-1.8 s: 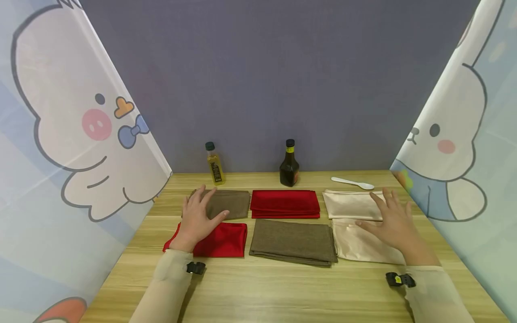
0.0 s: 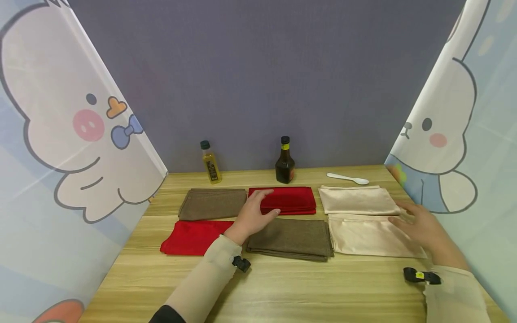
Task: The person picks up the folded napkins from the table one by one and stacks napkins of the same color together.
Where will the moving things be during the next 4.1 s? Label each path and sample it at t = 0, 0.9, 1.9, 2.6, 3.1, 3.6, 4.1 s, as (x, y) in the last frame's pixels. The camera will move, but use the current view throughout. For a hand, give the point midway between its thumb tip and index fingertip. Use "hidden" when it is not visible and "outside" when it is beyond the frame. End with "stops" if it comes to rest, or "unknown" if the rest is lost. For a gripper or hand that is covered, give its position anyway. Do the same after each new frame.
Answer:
left hand: (276, 202) (303, 209) (325, 221) (334, 224) (336, 224) stops
right hand: (398, 213) (405, 219) (406, 226) (405, 230) (404, 232) (407, 227) (408, 220)

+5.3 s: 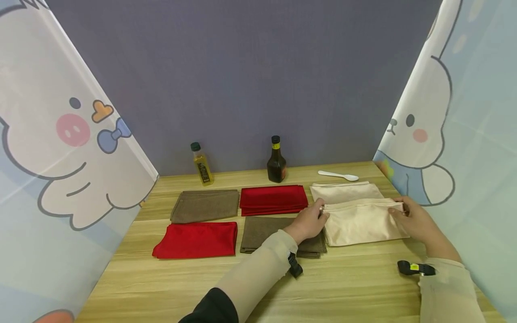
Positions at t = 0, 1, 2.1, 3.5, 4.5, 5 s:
folded cream satin napkin: (364, 222) (364, 218) (361, 209) (352, 200) (346, 194) (349, 195)
left hand: (332, 213) (335, 215) (333, 205) (327, 201) (320, 199) (323, 203)
right hand: (396, 206) (404, 202) (400, 198) (392, 191) (382, 186) (384, 187)

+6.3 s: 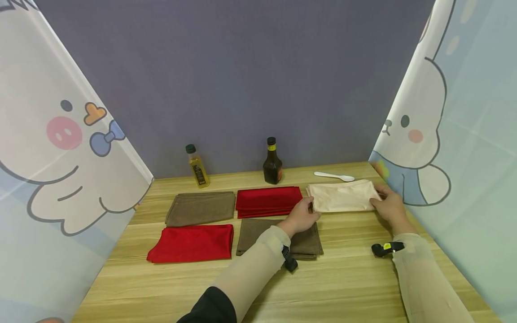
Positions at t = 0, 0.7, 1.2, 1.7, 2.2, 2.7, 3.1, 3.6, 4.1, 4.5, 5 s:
left hand: (319, 206) (319, 207) (319, 206) (311, 204) (297, 207) (284, 214) (270, 220) (251, 227) (246, 228) (246, 229) (248, 232)
right hand: (379, 194) (378, 195) (381, 191) (367, 189) (344, 194) (331, 200) (325, 205) (318, 210) (316, 219) (313, 224) (312, 228)

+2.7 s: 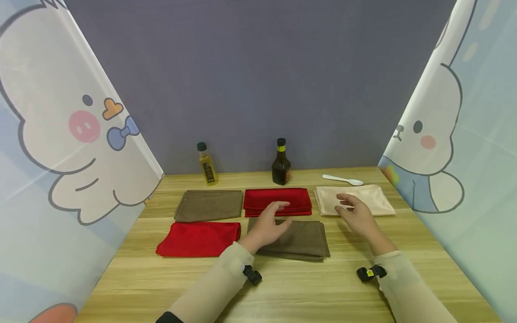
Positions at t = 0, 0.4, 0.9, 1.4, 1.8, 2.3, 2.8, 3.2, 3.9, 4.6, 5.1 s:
folded brown napkin: (288, 240) (288, 240) (288, 240) (288, 240) (288, 240) (287, 239) (290, 245) (291, 248) (292, 250) (290, 246) (290, 244)
left hand: (292, 215) (278, 220) (259, 226) (254, 227) (254, 227) (255, 231) (255, 233) (256, 239) (257, 245) (256, 235) (255, 233)
right hand: (340, 203) (333, 208) (326, 212) (323, 221) (320, 226) (320, 230) (319, 235) (320, 241) (322, 244) (323, 241) (321, 236)

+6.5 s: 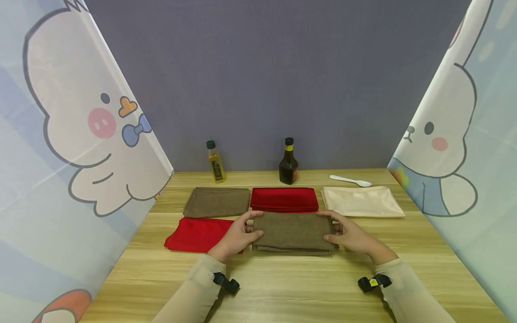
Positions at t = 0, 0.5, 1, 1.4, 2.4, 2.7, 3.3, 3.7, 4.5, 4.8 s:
folded brown napkin: (292, 232) (291, 230) (289, 225) (286, 220) (270, 212) (261, 208) (252, 204) (247, 203) (241, 200) (238, 200)
left hand: (263, 226) (261, 225) (258, 222) (254, 219) (237, 211) (229, 207) (217, 203) (211, 203) (203, 203) (200, 201)
right hand: (323, 229) (324, 231) (320, 226) (317, 222) (301, 213) (294, 210) (283, 209) (277, 206) (270, 203) (266, 203)

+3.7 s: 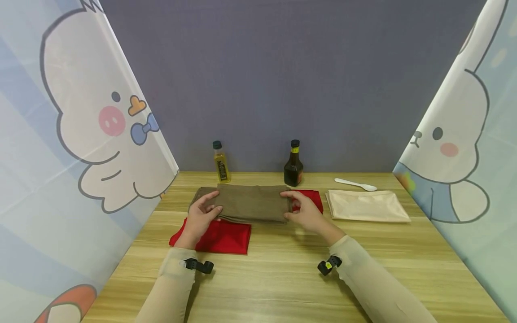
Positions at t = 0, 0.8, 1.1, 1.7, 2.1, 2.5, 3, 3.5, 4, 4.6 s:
folded brown napkin: (253, 204) (247, 201) (243, 200) (236, 199) (233, 201) (231, 200) (228, 201) (226, 201) (224, 201) (222, 200)
left hand: (216, 203) (209, 202) (205, 201) (199, 200) (195, 200) (193, 200) (190, 202) stops
right hand: (282, 208) (275, 204) (272, 205) (265, 204) (261, 205) (258, 205) (253, 204) (250, 203) (247, 202) (244, 199)

